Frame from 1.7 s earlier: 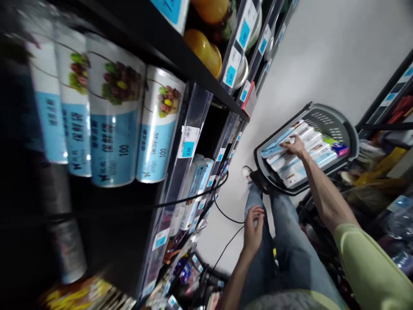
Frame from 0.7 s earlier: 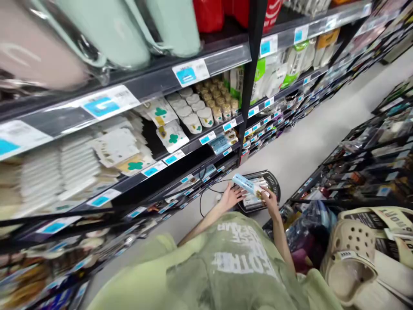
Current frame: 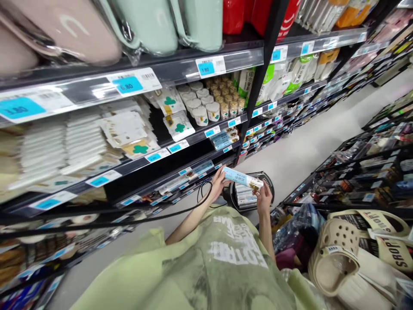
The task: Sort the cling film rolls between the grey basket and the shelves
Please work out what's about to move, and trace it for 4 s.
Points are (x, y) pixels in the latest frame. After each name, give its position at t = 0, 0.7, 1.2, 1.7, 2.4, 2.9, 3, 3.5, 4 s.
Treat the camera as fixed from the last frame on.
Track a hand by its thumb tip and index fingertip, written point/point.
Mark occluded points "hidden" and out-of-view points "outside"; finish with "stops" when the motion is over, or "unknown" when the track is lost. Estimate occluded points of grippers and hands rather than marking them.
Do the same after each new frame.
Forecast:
short blue and white cling film roll: (243, 179) (242, 180) (241, 180) (242, 182) (240, 183) (241, 184) (241, 184) (236, 187) (237, 179)
left hand: (225, 172)/(226, 166) (221, 172)/(225, 169) (221, 173)/(225, 170) (223, 175)/(225, 172) (220, 177)/(223, 174) (222, 178)/(224, 174) (223, 178)/(224, 174) (223, 175)/(223, 177) (227, 172)/(226, 170)
right hand: (262, 186)/(262, 181) (261, 187)/(261, 181) (261, 187)/(261, 181) (259, 187)/(261, 182) (257, 188)/(260, 183) (259, 187)/(261, 184) (259, 187)/(261, 184) (252, 188)/(252, 187) (247, 185)/(249, 183)

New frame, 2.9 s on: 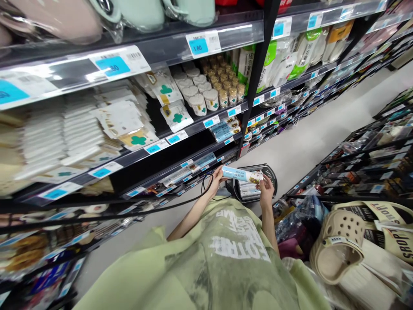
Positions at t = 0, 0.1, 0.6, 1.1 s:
right hand: (260, 178)/(263, 175) (261, 178)/(263, 175) (254, 179)/(254, 179) (249, 177)/(251, 175)

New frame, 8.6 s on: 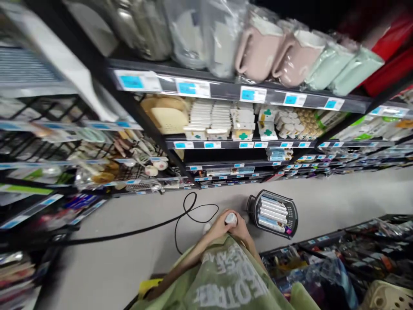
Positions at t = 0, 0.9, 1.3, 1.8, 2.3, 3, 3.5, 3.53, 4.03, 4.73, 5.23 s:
long blue and white cling film roll: (231, 220) (205, 214) (208, 219) (200, 219) (195, 219) (199, 221) (196, 221) (195, 222) (203, 218) (250, 199) (245, 191)
left hand: (231, 224)/(235, 214) (168, 199)/(174, 199) (170, 205)/(178, 206) (160, 207)/(168, 208) (157, 207)/(164, 208) (162, 209)/(170, 210) (162, 208)/(166, 207) (161, 208)/(165, 206) (180, 190)/(175, 183) (204, 178)/(197, 170) (200, 181)/(195, 171)

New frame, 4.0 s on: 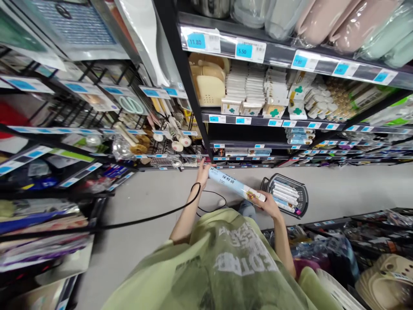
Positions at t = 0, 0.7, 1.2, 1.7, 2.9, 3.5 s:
long blue and white cling film roll: (236, 186) (277, 174) (275, 166) (275, 168) (253, 177) (251, 168)
left hand: (211, 163)/(205, 157) (227, 156)/(221, 148) (223, 159)/(218, 150) (223, 154)/(221, 149) (237, 174)/(237, 163) (244, 171)/(250, 165)
right hand: (252, 198)/(251, 195) (285, 200)/(291, 190) (293, 192)/(296, 181) (303, 191)/(296, 185) (279, 186)/(278, 185) (267, 173)/(270, 170)

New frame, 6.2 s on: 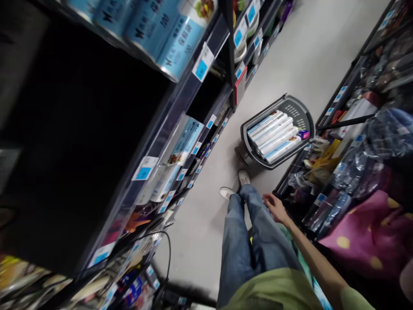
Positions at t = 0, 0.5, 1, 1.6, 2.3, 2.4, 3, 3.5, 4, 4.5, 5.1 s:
long blue and white cling film roll: (279, 140) (279, 140) (279, 140) (313, 211) outside outside outside outside outside outside outside
right hand: (263, 199)/(263, 197) (264, 150)/(269, 151) (265, 150)/(266, 150) (264, 281)/(260, 235) unknown

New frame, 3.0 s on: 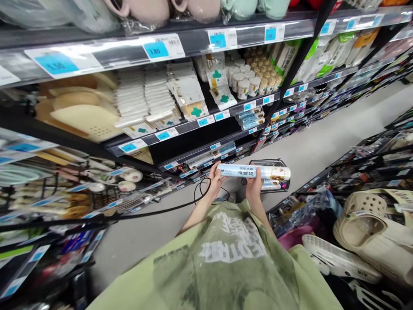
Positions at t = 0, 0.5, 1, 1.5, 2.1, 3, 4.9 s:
long blue and white cling film roll: (254, 172) (252, 172) (248, 171) (247, 172) (248, 175) (219, 165) hidden
left hand: (219, 168)/(220, 162) (221, 166)/(223, 164) (223, 175)/(216, 160) (224, 178)/(217, 164) (229, 183)/(224, 170) (218, 173)/(216, 161) (186, 142)/(185, 142)
right hand: (258, 168)/(258, 165) (249, 171)/(255, 162) (271, 166)/(268, 165) (269, 165)/(268, 165) (269, 178)/(273, 168) (235, 157)/(239, 158) (241, 183)/(244, 184)

